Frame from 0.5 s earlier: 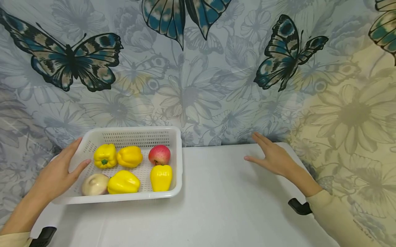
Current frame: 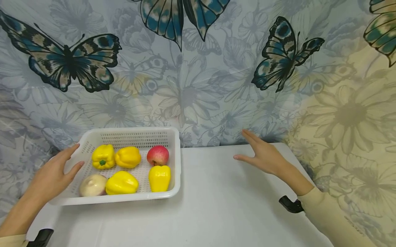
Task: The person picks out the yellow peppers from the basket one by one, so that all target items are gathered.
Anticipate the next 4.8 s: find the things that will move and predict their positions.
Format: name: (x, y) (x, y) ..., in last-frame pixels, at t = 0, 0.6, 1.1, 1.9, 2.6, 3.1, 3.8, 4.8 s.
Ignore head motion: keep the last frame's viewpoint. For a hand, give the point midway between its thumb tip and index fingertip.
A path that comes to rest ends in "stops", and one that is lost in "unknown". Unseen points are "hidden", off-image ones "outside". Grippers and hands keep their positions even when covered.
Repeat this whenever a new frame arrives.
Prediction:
yellow bell pepper: (160, 178) (160, 178) (160, 178) (160, 178) (160, 178) (158, 181) (157, 180) (151, 170)
left hand: (86, 153) (77, 156) (74, 162) stops
right hand: (244, 144) (229, 141) (215, 139) (184, 146) (161, 165) (156, 176) (154, 179) (149, 170)

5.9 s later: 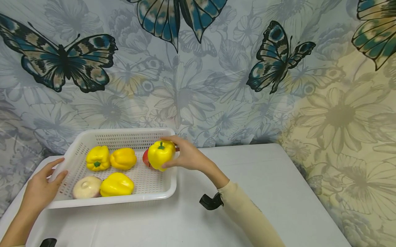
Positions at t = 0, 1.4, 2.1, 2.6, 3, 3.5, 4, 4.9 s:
yellow bell pepper: (161, 155) (191, 147) (199, 154) stops
right hand: (166, 153) (198, 145) (206, 153) (205, 155) (205, 153) (206, 154) (204, 148) (181, 148)

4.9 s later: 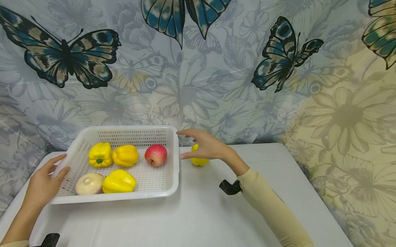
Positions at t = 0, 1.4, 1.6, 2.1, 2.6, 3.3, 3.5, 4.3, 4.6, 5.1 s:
yellow bell pepper: (119, 182) (119, 182) (119, 182) (119, 182) (118, 182) (123, 183) (124, 183) (131, 179) (130, 171) (133, 161)
right hand: (184, 146) (139, 154) (132, 160) (116, 175) (104, 188) (113, 189) (116, 188) (122, 178) (127, 170) (134, 160)

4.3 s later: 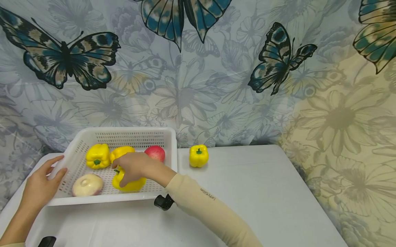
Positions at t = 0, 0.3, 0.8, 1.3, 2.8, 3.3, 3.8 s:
yellow bell pepper: (129, 180) (128, 172) (131, 162) (138, 158) (170, 142) (189, 140) (206, 142)
right hand: (121, 179) (126, 171) (132, 160) (139, 156) (174, 141) (193, 140) (211, 140)

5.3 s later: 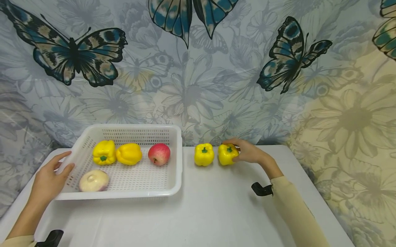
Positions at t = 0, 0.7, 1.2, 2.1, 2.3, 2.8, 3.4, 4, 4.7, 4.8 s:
right hand: (233, 152) (233, 150) (232, 144) (222, 127) (217, 126) (200, 125) (177, 128) (161, 134) (138, 143) (137, 143)

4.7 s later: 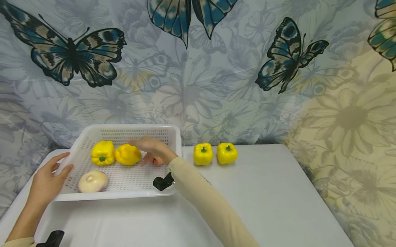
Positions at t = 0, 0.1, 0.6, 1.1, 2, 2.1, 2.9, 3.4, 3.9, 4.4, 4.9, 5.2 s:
golden-yellow bell pepper: (128, 154) (128, 154) (128, 155) (117, 167) (119, 170) (121, 167) (121, 167) (123, 162) (131, 153) (143, 146) (156, 143) (162, 143)
right hand: (137, 143) (136, 143) (131, 144) (126, 151) (120, 164) (121, 164) (121, 165) (123, 161) (133, 152) (146, 145) (158, 143) (166, 143)

